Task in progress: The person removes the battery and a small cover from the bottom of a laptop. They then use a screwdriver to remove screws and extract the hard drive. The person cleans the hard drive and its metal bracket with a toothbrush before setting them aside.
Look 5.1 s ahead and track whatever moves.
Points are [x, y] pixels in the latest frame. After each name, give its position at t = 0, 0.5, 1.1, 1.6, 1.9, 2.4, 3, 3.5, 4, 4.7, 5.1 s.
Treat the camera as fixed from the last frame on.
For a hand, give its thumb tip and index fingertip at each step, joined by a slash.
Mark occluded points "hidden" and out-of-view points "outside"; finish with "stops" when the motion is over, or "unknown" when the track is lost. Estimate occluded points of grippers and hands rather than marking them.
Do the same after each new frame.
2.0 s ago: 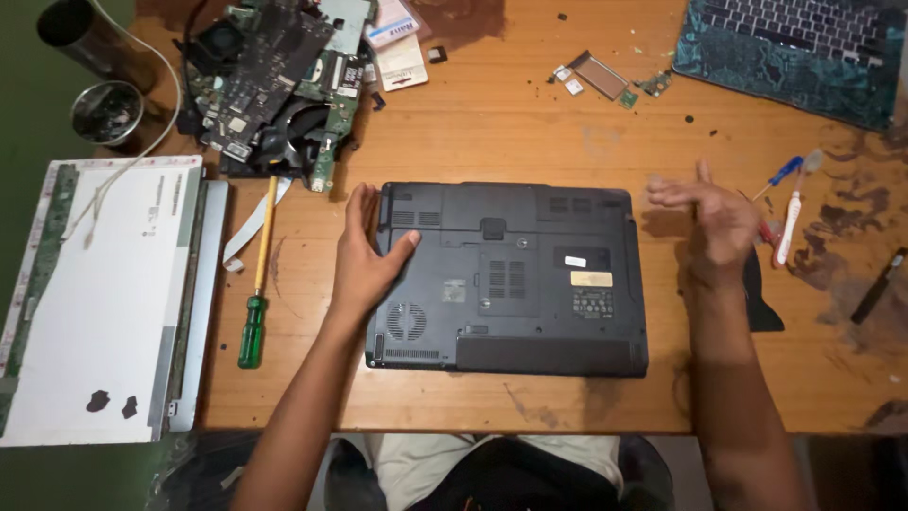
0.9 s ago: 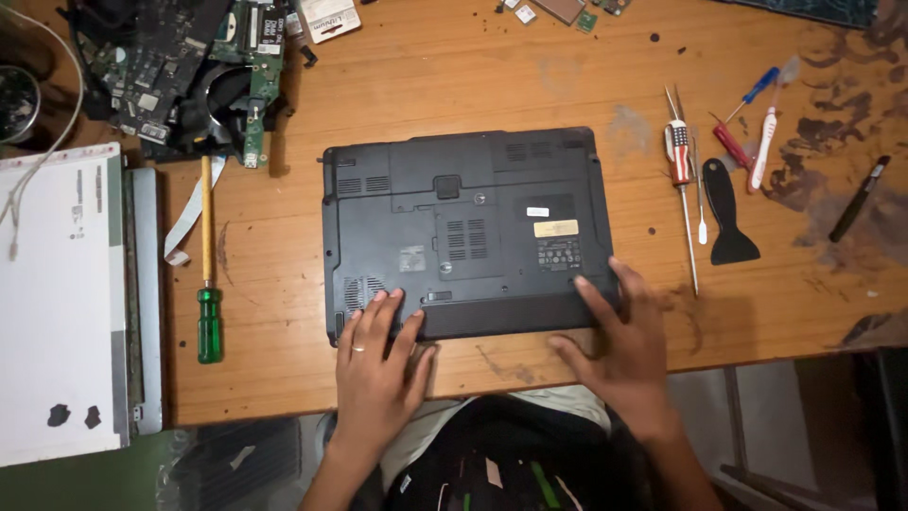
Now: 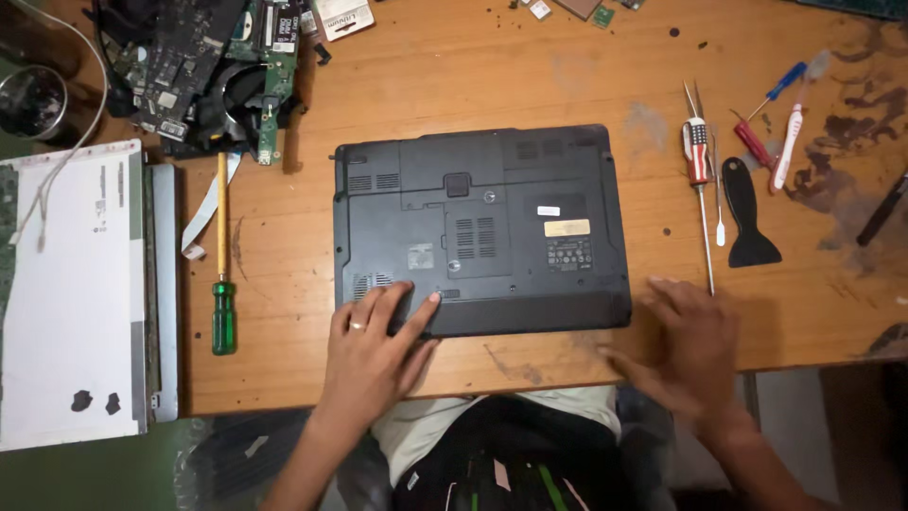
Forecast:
laptop battery with blue label: [522, 312] [522, 312] [522, 312] [523, 320] [521, 315] [518, 322] stops
left hand: [433, 345]/[432, 301] [437, 350]/[451, 301] [436, 354]/[447, 301] [436, 355]/[446, 300] [436, 350]/[445, 300] [435, 352]/[444, 300] [432, 352]/[440, 300] [433, 356]/[442, 304] [434, 356]/[445, 307] [441, 361]/[432, 317] [442, 358]/[435, 317]
right hand: [609, 355]/[646, 299] [545, 368]/[565, 324] [496, 346]/[498, 309] [497, 347]/[499, 318] [535, 345]/[537, 304] [531, 347]/[530, 309] [493, 353]/[497, 308] [502, 360]/[505, 313] [504, 360]/[509, 313] [501, 359]/[504, 313] [562, 357]/[568, 304]

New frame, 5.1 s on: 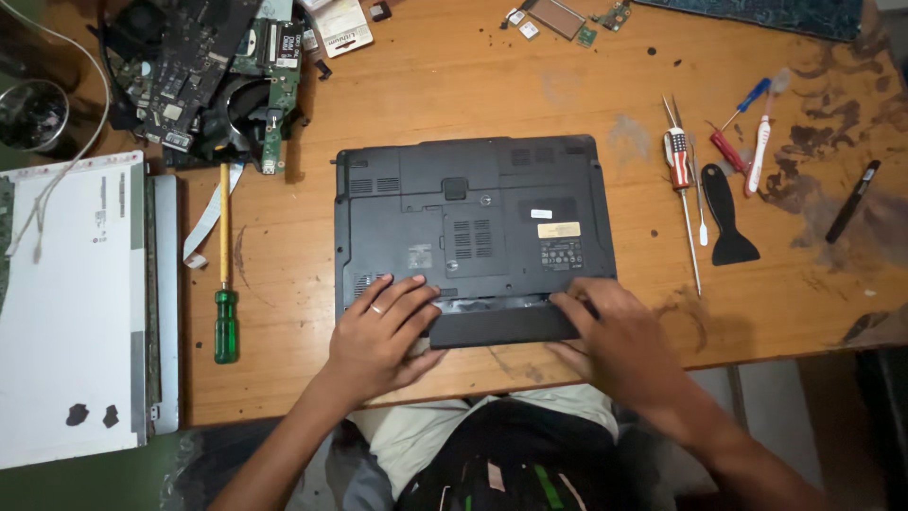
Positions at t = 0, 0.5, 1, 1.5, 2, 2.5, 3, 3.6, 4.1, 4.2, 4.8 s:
laptop battery with blue label: [512, 326] [506, 354] [504, 191] [506, 177] [504, 179] [502, 176] stops
left hand: [439, 352]/[433, 312] [438, 348]/[430, 333] [424, 169]/[421, 188] [435, 193]/[430, 155] [439, 200]/[438, 158] [439, 198]/[438, 155] [436, 196]/[433, 149] stops
right hand: [554, 352]/[558, 300] [565, 353]/[560, 333] [568, 168]/[570, 160] [560, 156]/[557, 151] [563, 159]/[557, 154] [562, 157]/[556, 151] [545, 185]/[548, 146] [544, 185]/[547, 148] [532, 199]/[546, 136] [531, 197]/[554, 134] [533, 196]/[562, 138]

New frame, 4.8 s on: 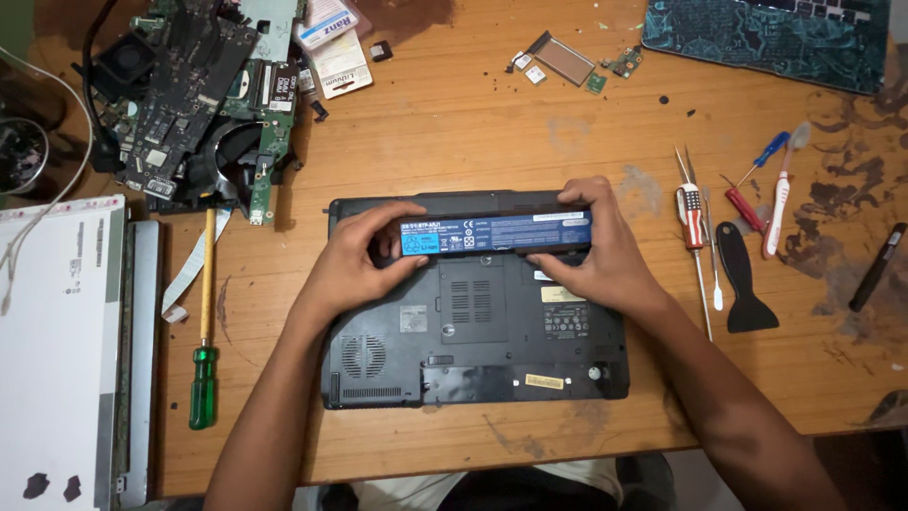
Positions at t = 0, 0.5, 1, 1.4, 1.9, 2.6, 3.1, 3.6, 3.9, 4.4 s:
laptop battery with blue label: [495, 233] [492, 222] [490, 224] [489, 222] [490, 220] [491, 239] [453, 221] [452, 223] [452, 228] [458, 231]
screwdriver with stars-and-stripes handle: [694, 243] [694, 243] [694, 243] [694, 243] [694, 243] [694, 243] [695, 241] [804, 182] outside [874, 46]
left hand: [423, 263]/[422, 213] [419, 253]/[411, 202] [415, 251]/[410, 199] [412, 250]/[409, 201] [412, 252]/[409, 201] [399, 229]/[387, 259] [360, 217]/[368, 254] [366, 219]/[373, 253] [370, 221]/[377, 255] [377, 225]/[378, 255]
right hand: [534, 256]/[565, 196] [553, 253]/[571, 183] [557, 253]/[558, 187] [562, 251]/[563, 182] [562, 249]/[564, 181] [583, 210]/[574, 243] [698, 244]/[757, 257] [811, 196]/[799, 182] outside [866, 49]/[870, 27]

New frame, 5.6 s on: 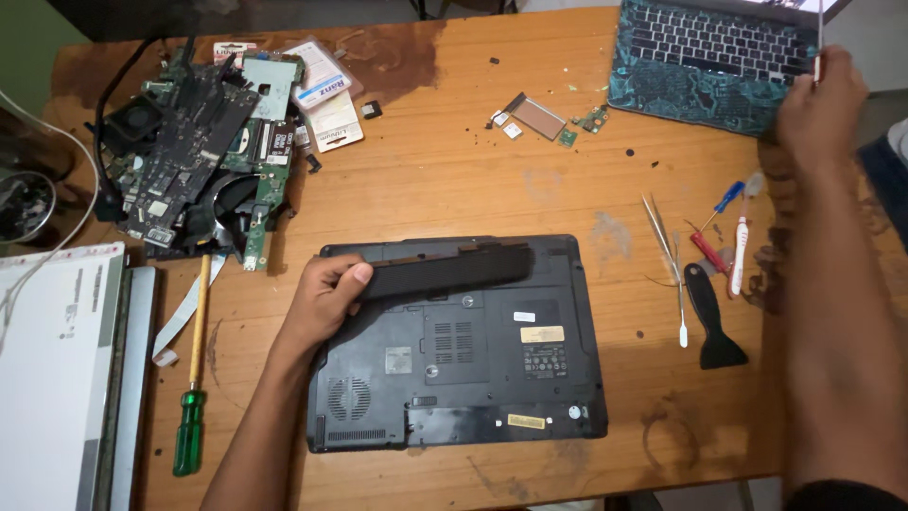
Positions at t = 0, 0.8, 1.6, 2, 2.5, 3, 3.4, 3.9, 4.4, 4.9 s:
black laptop: [455, 341] [455, 341] [455, 341] [455, 341] [455, 341] [455, 341] [455, 341] [446, 338] [479, 336] [480, 333]
laptop battery with blue label: [441, 271] [426, 233] [483, 270] [490, 292] [231, 376] [216, 390] [208, 373] stops
screwdriver with stars-and-stripes handle: [819, 74] [720, 283] [736, 288] stops
left hand: [366, 266]/[360, 297] [320, 256]/[352, 281] [410, 299]/[401, 244] [431, 347]/[429, 291] [252, 435]/[205, 417] [244, 440]/[193, 437] [275, 370]/[260, 341] [341, 283]/[292, 242] [331, 299]/[309, 249] [327, 285]/[336, 290]
right hand: [811, 85]/[813, 63] [723, 330]/[723, 298] [544, 296]/[557, 234] [564, 288]/[565, 221] [599, 251]/[601, 230] [576, 264]/[577, 240] [557, 276]/[568, 235] [552, 289]/[566, 228] [579, 265]/[588, 205] [568, 264]/[586, 243]

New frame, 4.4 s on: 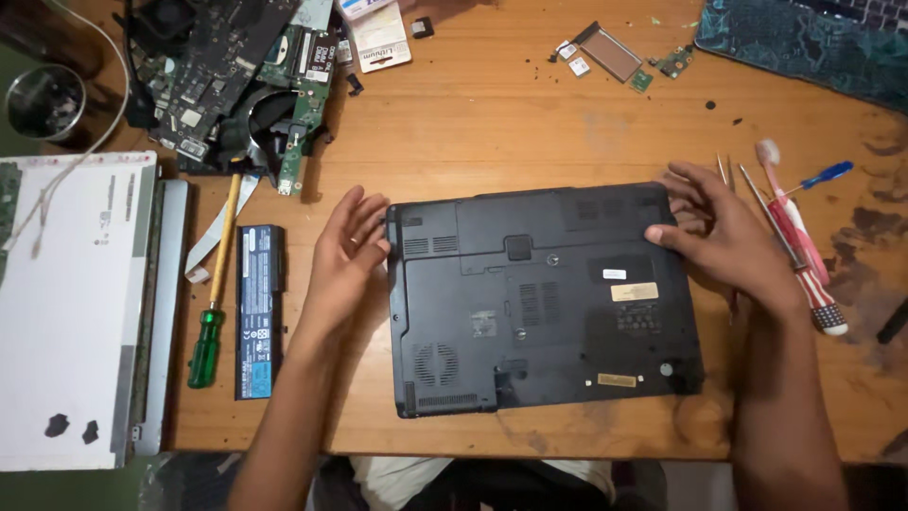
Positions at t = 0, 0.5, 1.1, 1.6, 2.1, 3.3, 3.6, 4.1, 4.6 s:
black laptop: [542, 299] [532, 293] [520, 297] stops
small dark plastic slot cover: hidden hidden hidden hidden [346, 230] [439, 213] [396, 230] [341, 252] [317, 239]
left hand: [381, 245]/[360, 190] [375, 229]/[383, 235] [369, 231]/[370, 235] [363, 227]/[360, 225] [334, 224]/[333, 211] [399, 250]/[410, 246] [361, 233]/[369, 236] [332, 264]/[315, 227] [333, 267]/[312, 216]
right hand: [653, 234]/[672, 167] [640, 231]/[658, 209] [629, 236]/[654, 213] [626, 239]/[645, 213] [628, 242]/[658, 211] [637, 246]/[657, 218] stops

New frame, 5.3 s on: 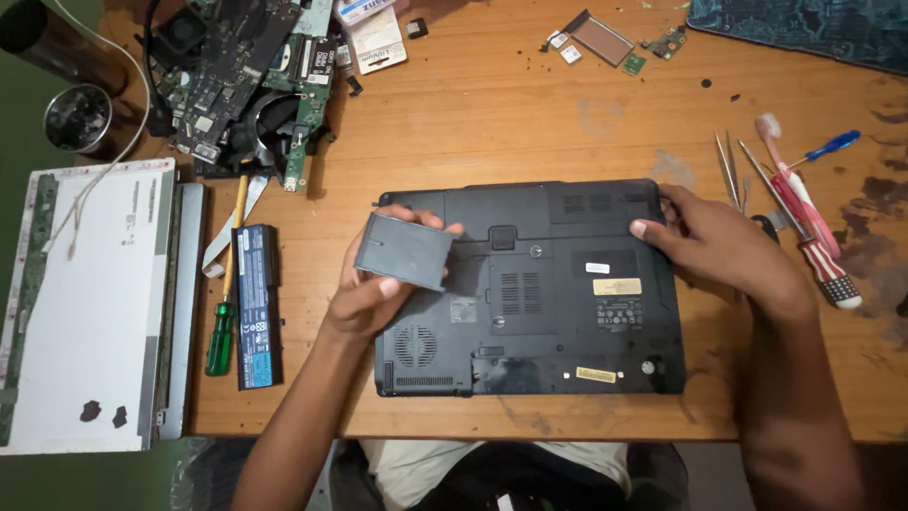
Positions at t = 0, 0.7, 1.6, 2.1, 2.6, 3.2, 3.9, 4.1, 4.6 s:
small dark plastic slot cover: [404, 251] [430, 246] [326, 292] [304, 281] stops
screwdriver with stars-and-stripes handle: [813, 247] [813, 247] [813, 247] [813, 247] [813, 247] [806, 228] [858, 217] [673, 269] [668, 205]
left hand: [394, 283]/[410, 215] [438, 283]/[425, 217] [344, 280]/[352, 256] [426, 285]/[398, 214] [420, 274]/[388, 197] [423, 279]/[393, 207] stops
right hand: [635, 228]/[658, 202] [634, 228]/[659, 200] [634, 228]/[656, 199] [647, 237]/[658, 192] [782, 218]/[800, 203] [787, 204]/[798, 199] [805, 179]/[799, 154] [668, 222]/[690, 191] [600, 232]/[586, 245]

